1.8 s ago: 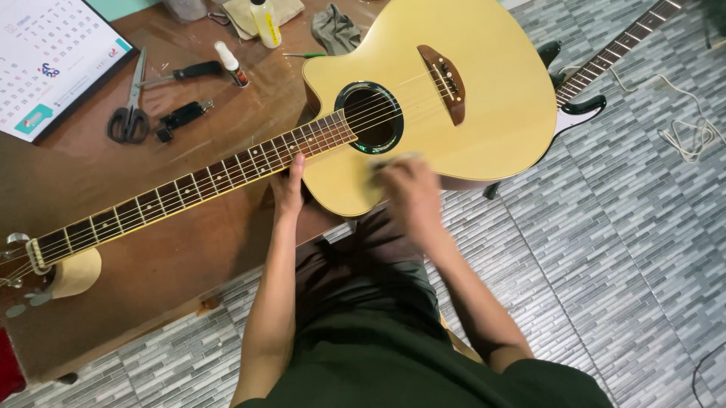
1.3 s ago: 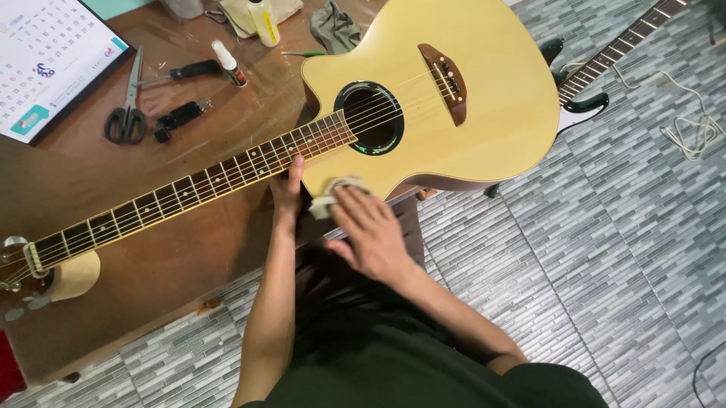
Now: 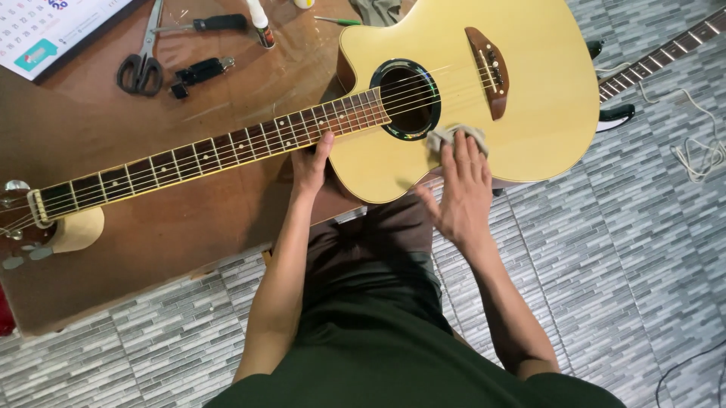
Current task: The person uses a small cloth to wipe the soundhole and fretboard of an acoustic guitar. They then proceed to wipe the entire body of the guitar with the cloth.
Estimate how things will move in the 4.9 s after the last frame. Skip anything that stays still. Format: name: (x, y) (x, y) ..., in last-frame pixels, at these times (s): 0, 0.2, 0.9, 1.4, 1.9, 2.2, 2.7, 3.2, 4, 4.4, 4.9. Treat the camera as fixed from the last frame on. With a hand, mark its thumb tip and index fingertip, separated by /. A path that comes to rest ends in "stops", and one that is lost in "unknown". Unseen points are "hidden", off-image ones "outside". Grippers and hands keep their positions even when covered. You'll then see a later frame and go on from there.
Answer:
small beige wiping cloth: (457, 141) (372, 185) (362, 135) (343, 149) (353, 150) (484, 128) (467, 136) (413, 165) (379, 137) (351, 152) (512, 123)
left hand: (333, 133)/(301, 112) (339, 137)/(307, 118) (317, 149)/(324, 149) (314, 142)/(315, 147) (316, 143)/(316, 142) (312, 134)/(315, 143) (314, 156)/(314, 138) (314, 148)/(309, 138) (320, 162)/(311, 145) (323, 161)/(305, 146) (318, 151)/(298, 134)
right hand: (402, 193)/(435, 148) (346, 243)/(363, 188) (338, 176)/(356, 141) (322, 192)/(340, 154) (315, 213)/(345, 161) (427, 160)/(468, 134) (427, 178)/(459, 145) (395, 198)/(422, 154) (314, 176)/(376, 133) (303, 211)/(339, 151) (471, 146)/(505, 121)

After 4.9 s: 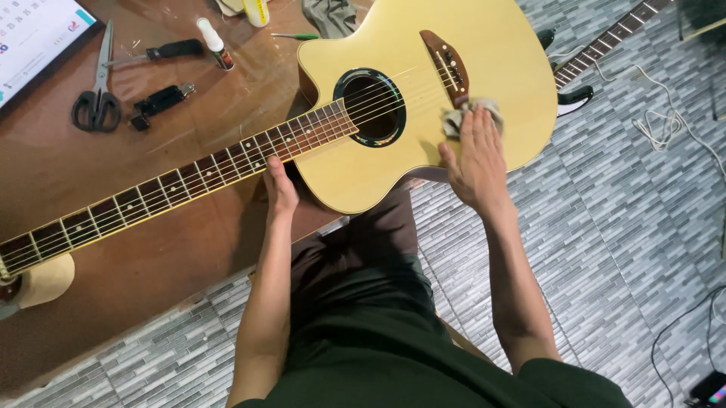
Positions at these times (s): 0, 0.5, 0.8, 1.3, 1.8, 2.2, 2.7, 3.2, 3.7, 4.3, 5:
small beige wiping cloth: (472, 118) (468, 110) (468, 109) (472, 71) (423, 26) (428, 32) (449, 39) (475, 99) (473, 85) (468, 92) (436, 31)
left hand: (290, 164)/(268, 150) (289, 171)/(273, 151) (282, 169)/(269, 148) (267, 161)/(269, 158) (268, 164)/(270, 165) (264, 167)/(264, 163) (267, 166)/(268, 166) (277, 180)/(266, 161) (276, 166)/(267, 160) (271, 161)/(282, 158) (265, 163)/(260, 164)
right hand: (437, 144)/(467, 116) (429, 135)/(462, 105) (431, 137)/(462, 104) (454, 89)/(464, 59) (422, 36)/(411, 24) (426, 47)/(417, 30) (455, 58)/(447, 37) (453, 127)/(463, 102) (443, 115)/(465, 87) (434, 121)/(465, 86) (416, 57)/(421, 28)

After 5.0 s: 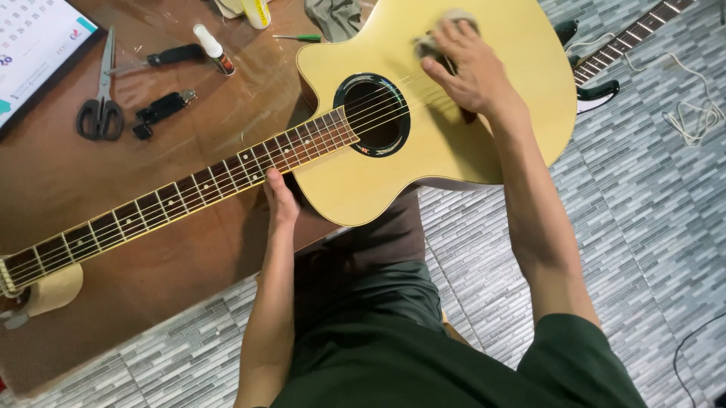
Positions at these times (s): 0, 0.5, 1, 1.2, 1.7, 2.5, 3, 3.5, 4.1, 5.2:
small beige wiping cloth: (444, 35) (469, 47) (498, 80) (491, 118) (479, 115) (409, 166) (470, 92) (477, 90) (490, 89) (491, 130)
left hand: (267, 173)/(265, 171) (270, 174)/(267, 174) (293, 183)/(271, 165) (297, 185)/(272, 166) (281, 181)/(268, 166) (268, 162)/(265, 166) (269, 156)/(266, 165) (270, 172)/(270, 161) (271, 172)/(266, 164) (268, 152)/(269, 151)
right hand: (422, 64)/(429, 32) (464, 68)/(465, 43) (456, 117)/(488, 84) (438, 159)/(481, 116) (432, 153)/(474, 112) (399, 197)/(407, 158) (475, 108)/(466, 100) (487, 106)/(481, 96) (497, 91)/(486, 89) (486, 143)/(482, 130)

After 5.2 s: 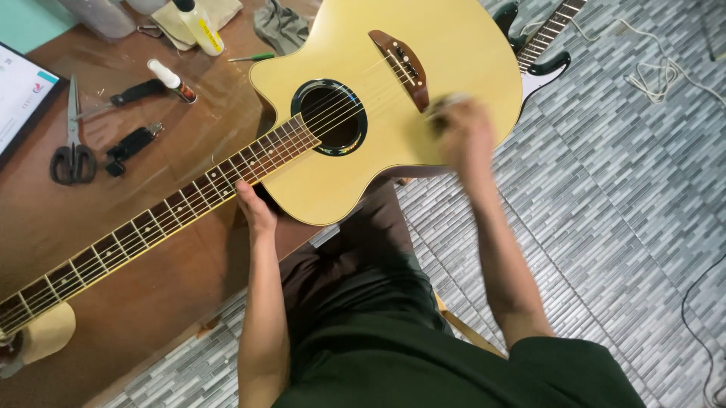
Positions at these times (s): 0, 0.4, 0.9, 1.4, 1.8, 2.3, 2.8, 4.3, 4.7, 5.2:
small beige wiping cloth: (446, 111) (374, 152) (492, 70) (434, 110) (445, 102) (442, 145) (458, 137) (507, 55) (496, 22) outside
light wood acoustic guitar: (329, 117) (330, 113) (331, 112) (330, 114) (330, 112) (327, 112) (325, 116) (337, 120) (326, 106) (317, 105)
left hand: (237, 168)/(241, 168) (239, 176)/(242, 180) (240, 179)/(240, 179) (239, 169)/(241, 170) (237, 173)/(239, 177) (239, 184)/(243, 160) (238, 184)/(240, 161) (249, 182)/(264, 158) (242, 171)/(254, 143) (241, 168)/(251, 142)
right hand: (444, 124)/(437, 112) (381, 169)/(366, 155) (498, 78)/(483, 70) (450, 117)/(434, 105) (439, 120)/(437, 105) (442, 150)/(440, 146) (462, 145)/(452, 139) (518, 61)/(508, 57) (505, 22)/(496, 22) outside

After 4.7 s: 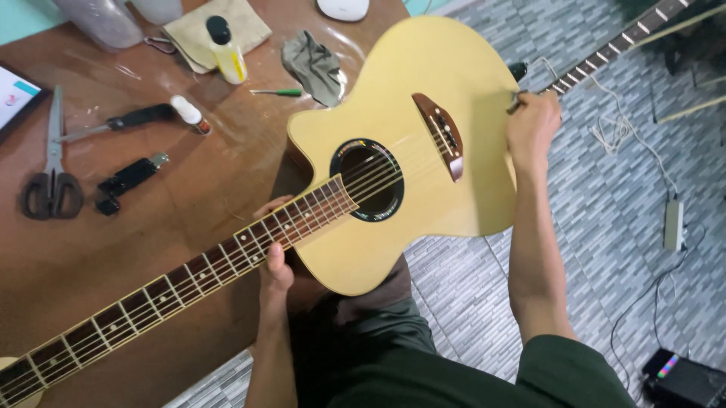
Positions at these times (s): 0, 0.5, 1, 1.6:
small beige wiping cloth: (516, 101) (425, 23) (350, 79) (402, 28)
right hand: (525, 104)/(515, 101) (431, 21)/(418, 13) (356, 96)/(341, 93) (415, 31)/(405, 20)

